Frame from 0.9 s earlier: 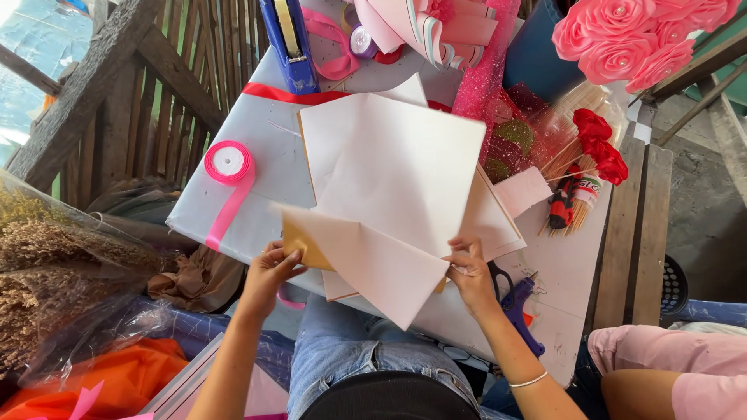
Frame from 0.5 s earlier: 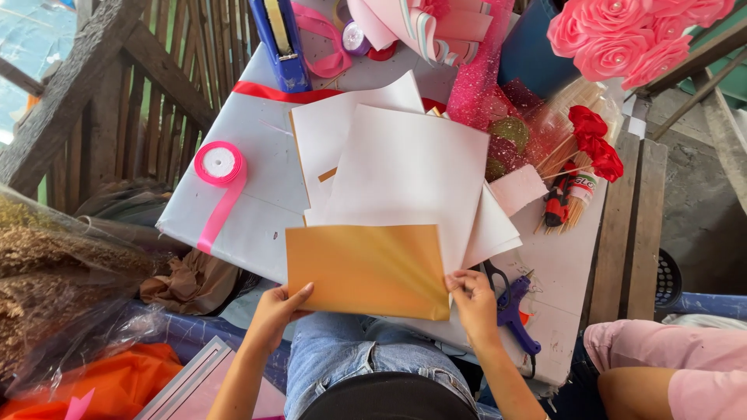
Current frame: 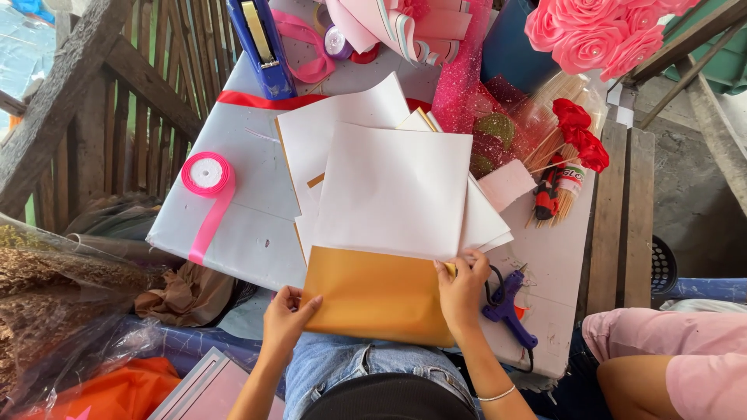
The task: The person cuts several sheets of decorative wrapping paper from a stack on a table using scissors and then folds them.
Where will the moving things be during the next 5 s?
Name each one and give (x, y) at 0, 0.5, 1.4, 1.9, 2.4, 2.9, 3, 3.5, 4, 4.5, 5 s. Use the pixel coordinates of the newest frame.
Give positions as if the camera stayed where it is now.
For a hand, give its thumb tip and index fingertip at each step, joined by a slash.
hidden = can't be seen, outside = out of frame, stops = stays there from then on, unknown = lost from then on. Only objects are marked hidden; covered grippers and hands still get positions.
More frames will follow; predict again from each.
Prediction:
gold and white wrapping paper sheet: (389, 239) (383, 239) (397, 254) (340, 232) (331, 227) (349, 224) (349, 225) (349, 224) (346, 222) (349, 218) (351, 214)
left hand: (318, 298)/(305, 299) (327, 258)/(334, 236) (357, 238)/(342, 194) (307, 226)/(277, 202) (294, 221)/(274, 208) (314, 224)/(294, 193) (312, 225)/(295, 193) (311, 220)/(301, 190) (315, 229)/(310, 197) (411, 304)/(376, 234) (380, 271)/(378, 230)
right hand: (437, 264)/(445, 266) (433, 249)/(450, 243) (411, 155)/(418, 129) (391, 231)/(386, 209) (379, 240)/(379, 209) (390, 242)/(392, 207) (394, 236)/(395, 211) (385, 245)/(384, 209) (383, 246)/(380, 210) (386, 253)/(405, 206) (482, 301)/(492, 287)

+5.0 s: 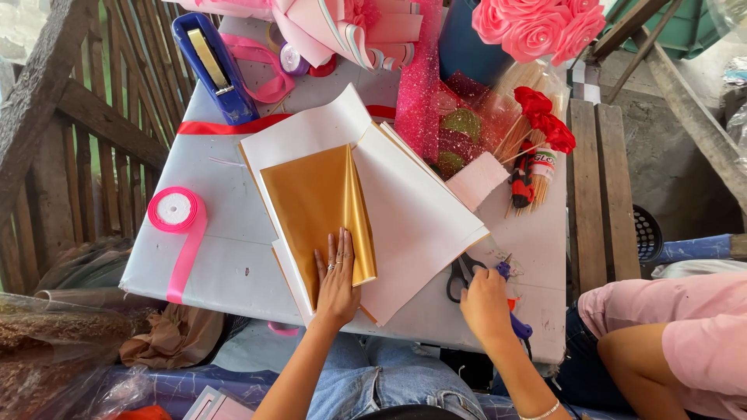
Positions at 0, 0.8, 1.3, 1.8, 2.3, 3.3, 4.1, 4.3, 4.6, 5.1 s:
gold and white wrapping paper sheet: (319, 222) (315, 216) (317, 219) (311, 212) (309, 208) (331, 218) (324, 213) (327, 212) (325, 212) (320, 206)
black-handled scissors: (462, 273) (397, 338) (386, 295) (371, 238) (398, 198) (388, 223) (388, 223) (388, 223) (391, 217) (395, 293)
left hand: (355, 274)/(348, 234) (341, 281)/(344, 227) (343, 274)/(342, 231) (345, 274)/(343, 231) (336, 256)/(342, 240) (321, 264)/(327, 252) (370, 299)/(347, 262) (372, 288)/(347, 228) (346, 275)/(344, 228) (338, 276)/(340, 217)
right hand: (462, 291)/(470, 275) (413, 341)/(400, 393) (407, 309)/(379, 340) (380, 238)/(369, 269) (389, 226)/(410, 235) (355, 233)/(377, 199) (348, 237)/(365, 210) (350, 235)/(372, 206) (400, 239)/(410, 225) (409, 317)/(399, 315)

